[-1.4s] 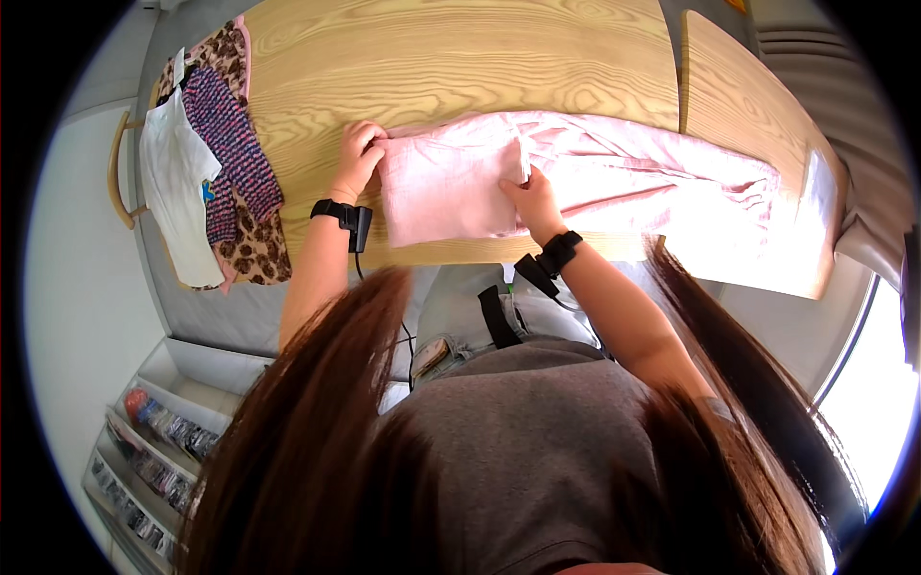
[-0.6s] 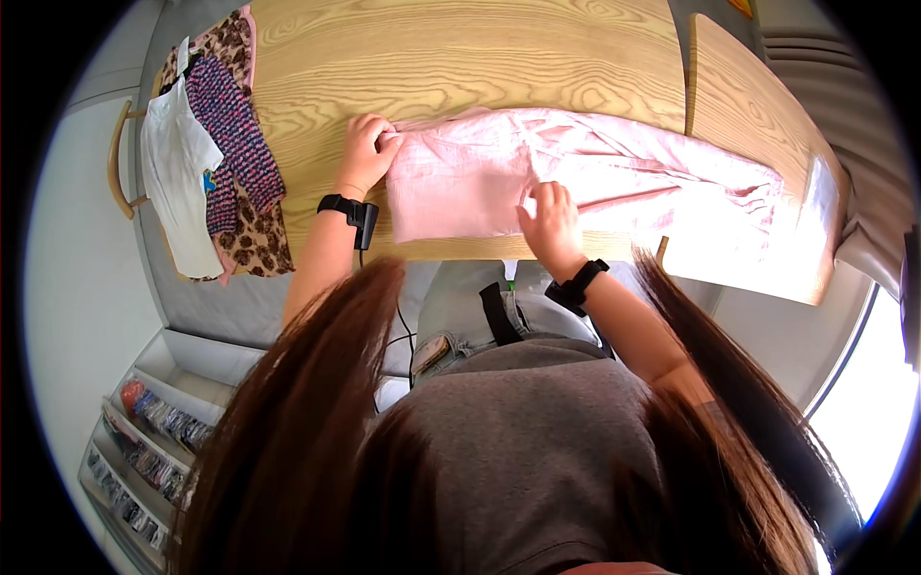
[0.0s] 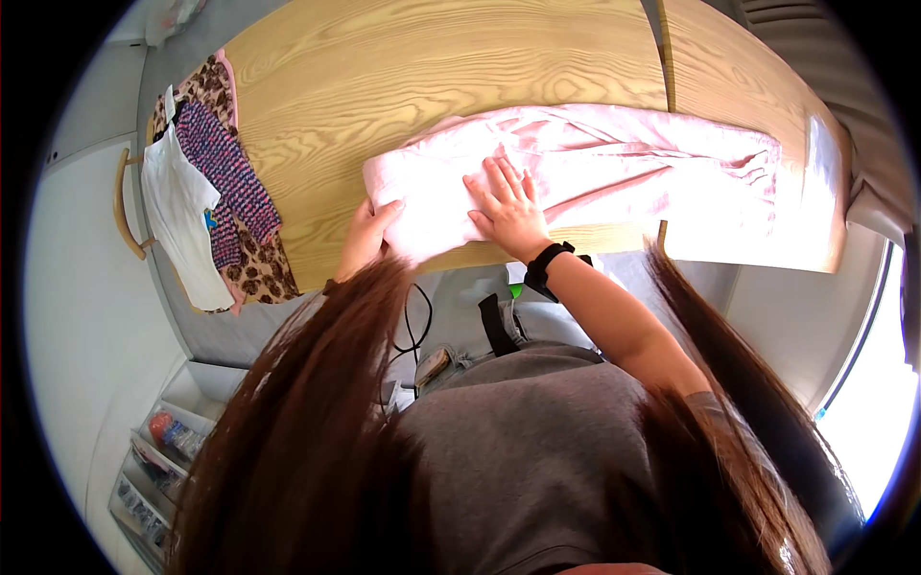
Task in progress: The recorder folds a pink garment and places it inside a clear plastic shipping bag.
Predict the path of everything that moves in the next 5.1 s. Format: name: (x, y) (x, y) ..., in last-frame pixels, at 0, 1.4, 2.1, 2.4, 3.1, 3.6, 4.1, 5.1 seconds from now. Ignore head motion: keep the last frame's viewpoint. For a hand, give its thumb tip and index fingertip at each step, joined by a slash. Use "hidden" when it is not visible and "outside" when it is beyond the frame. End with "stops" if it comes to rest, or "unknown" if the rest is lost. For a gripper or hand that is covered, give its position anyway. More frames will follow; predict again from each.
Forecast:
pink garment: (573, 175) (634, 167) (639, 162) (686, 160) (690, 162) (675, 162) (725, 168) (703, 167)
left hand: (400, 204)/(398, 194) (549, 168)/(559, 133) (604, 159)/(592, 148) (714, 176)/(708, 170) (670, 170)/(684, 143) (664, 161)/(641, 150) (781, 208)/(781, 193) (739, 188)/(754, 169)
right hand: (474, 213)/(470, 178) (616, 178)/(623, 180) (611, 199)/(618, 170) (662, 188)/(648, 171) (708, 211)/(704, 206) (698, 193)/(704, 174) (732, 196)/(720, 174) (749, 193)/(757, 174)

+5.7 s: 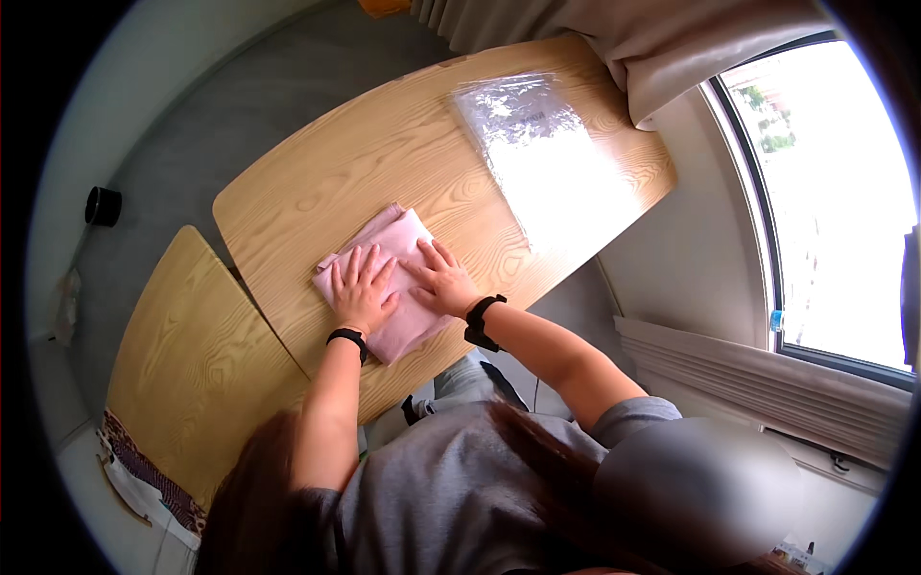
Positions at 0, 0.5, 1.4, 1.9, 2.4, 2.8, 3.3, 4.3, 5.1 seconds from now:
pink garment: (389, 282) (389, 282) (389, 282) (401, 269) (396, 277) (403, 268) (430, 263) (383, 350) (371, 351)
clear plastic bag: (544, 158) (551, 156) (334, 308) (299, 351) (263, 359) (274, 366) (262, 357) (249, 365) (237, 367)
left hand: (391, 291)/(391, 255) (375, 303)/(366, 273) (312, 369)/(306, 349) (284, 400)/(271, 387) (288, 409)/(270, 399) (358, 397)/(333, 380) (358, 377)/(335, 364) (325, 390)/(305, 371) (316, 393)/(296, 374)
right hand: (419, 282)/(410, 255) (510, 189)/(511, 192) (341, 376)/(339, 369) (418, 246)/(441, 231) (413, 261)/(414, 258) (426, 250)/(419, 231) (468, 250)/(453, 214) (378, 332)/(358, 306) (339, 324)/(343, 315)

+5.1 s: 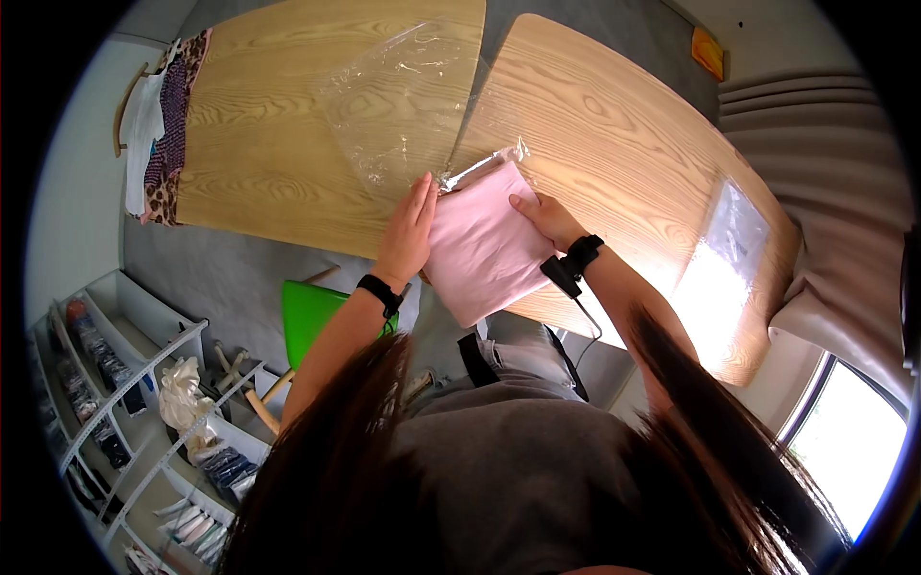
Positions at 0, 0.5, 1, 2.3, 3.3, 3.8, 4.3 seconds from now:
pink garment: (486, 241) (482, 241) (471, 204) (425, 157) (373, 82) (383, 82) (385, 74)
clear plastic bag: (420, 115) (403, 114) (411, 117) (398, 124) (394, 106) stops
left hand: (426, 216)/(435, 183) (440, 191)/(467, 158) (445, 229)/(461, 207) (479, 237)/(450, 207) (468, 254)/(454, 215) stops
right hand: (513, 198)/(511, 196) (499, 202)/(506, 190) (510, 169)/(515, 178) (480, 175)/(474, 173) (410, 103)/(406, 100) (428, 106)/(425, 103) (416, 105)/(416, 104)

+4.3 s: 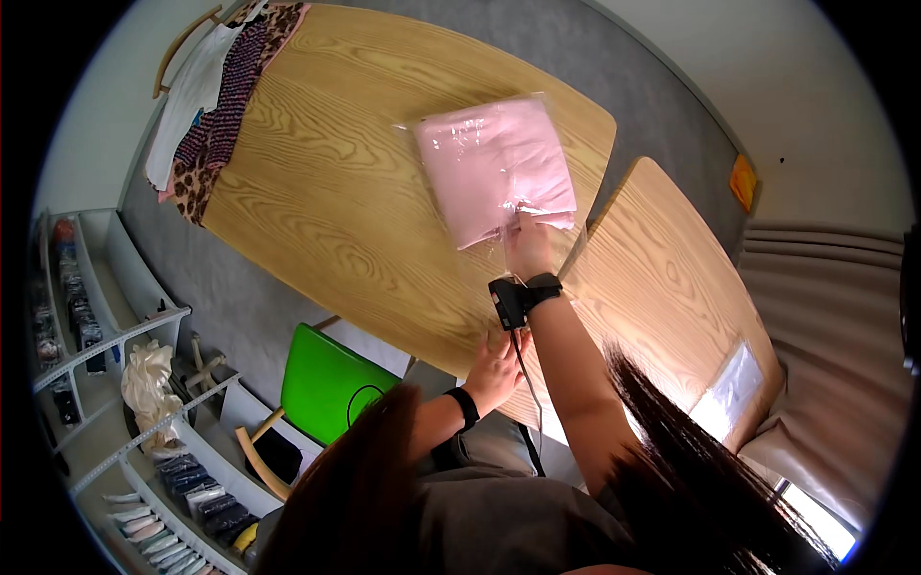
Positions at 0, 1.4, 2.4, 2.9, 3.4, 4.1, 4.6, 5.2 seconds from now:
pink garment: (495, 168) (566, 358) (630, 344) (635, 349) (629, 354) stops
clear plastic bag: (497, 201) (544, 398) (609, 355) (611, 360) (607, 365) stops
left hand: (521, 374)/(521, 341) (411, 305)/(412, 334) (568, 343)/(554, 338) (562, 351)/(550, 350) (531, 350)/(564, 346) (531, 367)/(541, 362) (512, 357)/(530, 356) (534, 360)/(536, 354)
right hand: (516, 216)/(515, 214) (668, 374)/(650, 372) (627, 401)/(618, 397) (621, 391)/(651, 387) (621, 427)/(634, 410) (610, 421)/(614, 410) (605, 433)/(603, 419) (612, 424)/(612, 412)

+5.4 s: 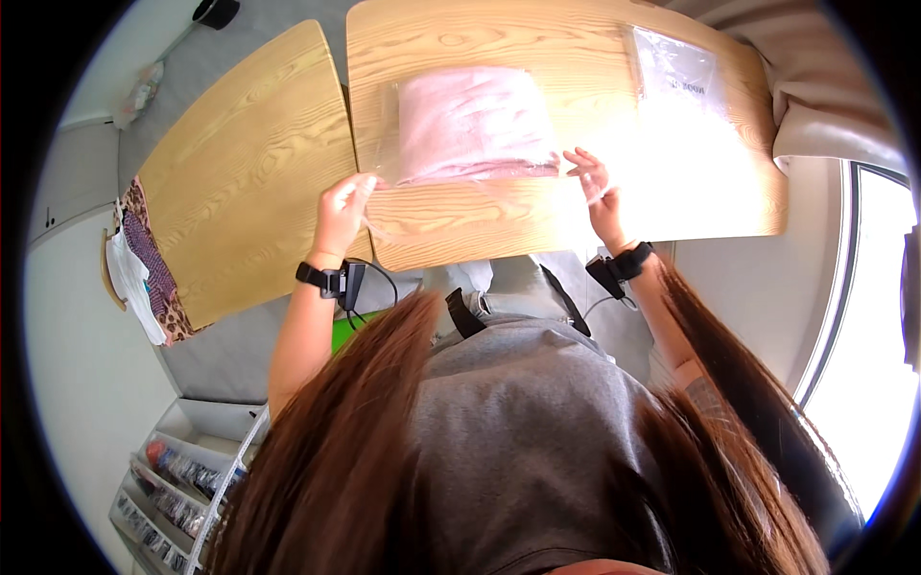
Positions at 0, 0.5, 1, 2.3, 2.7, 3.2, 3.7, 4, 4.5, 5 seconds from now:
pink garment: (473, 125) (471, 166) (475, 119) (463, 127) (463, 127) (463, 127) (463, 127) (464, 131) (471, 140) (469, 147)
clear plastic bag: (472, 144) (466, 130) (477, 120) (465, 128) (460, 126) (460, 126) (460, 126) (462, 132) (471, 142) (470, 148)
left hand: (371, 181)/(379, 183) (315, 110)/(339, 118) (388, 157)/(401, 169) (411, 160)/(402, 145) (459, 132)/(450, 96) (458, 137)/(450, 103) (437, 129)/(431, 96) (389, 186)/(376, 179) (400, 187)/(408, 199) (391, 191)/(403, 204)
right hand: (576, 176)/(567, 173) (601, 86)/(582, 100) (576, 141)/(565, 154) (469, 140)/(468, 111) (465, 137)/(457, 106) (466, 142)/(458, 113) (533, 126)/(543, 101) (549, 158)/(553, 155) (563, 155)/(565, 159) (500, 165)/(501, 146)

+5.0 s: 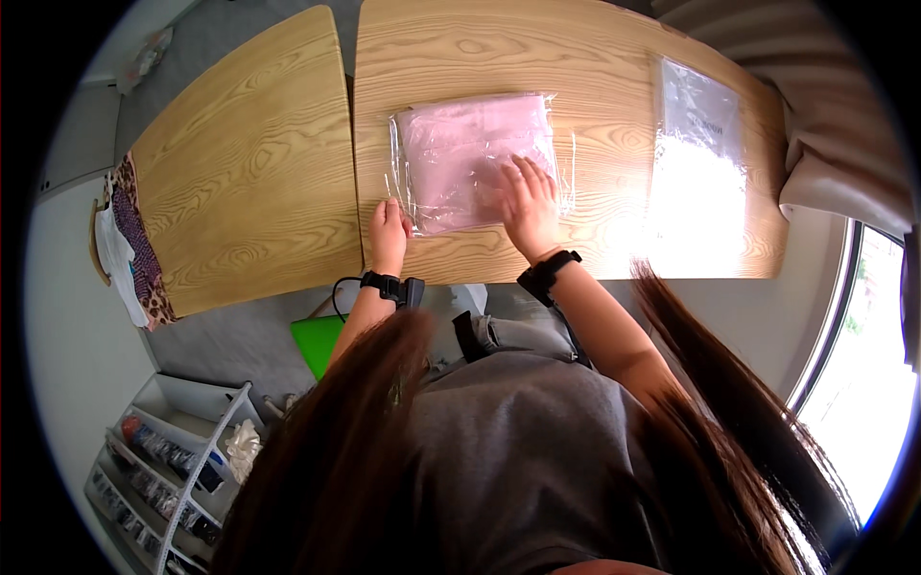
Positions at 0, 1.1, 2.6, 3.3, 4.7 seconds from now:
pink garment: (478, 162) (477, 152) (477, 152) (478, 141) (480, 188)
clear plastic bag: (479, 164) (476, 152) (476, 152) (480, 142) (475, 188)
left hand: (392, 198)/(402, 213) (469, 164)/(468, 125) (468, 154)/(474, 114) (445, 196)/(449, 176) (405, 191)/(401, 196)
right hand: (508, 188)/(512, 168) (478, 166)/(476, 131) (488, 160)/(481, 124) (511, 196)/(506, 169) (542, 182)/(555, 183)

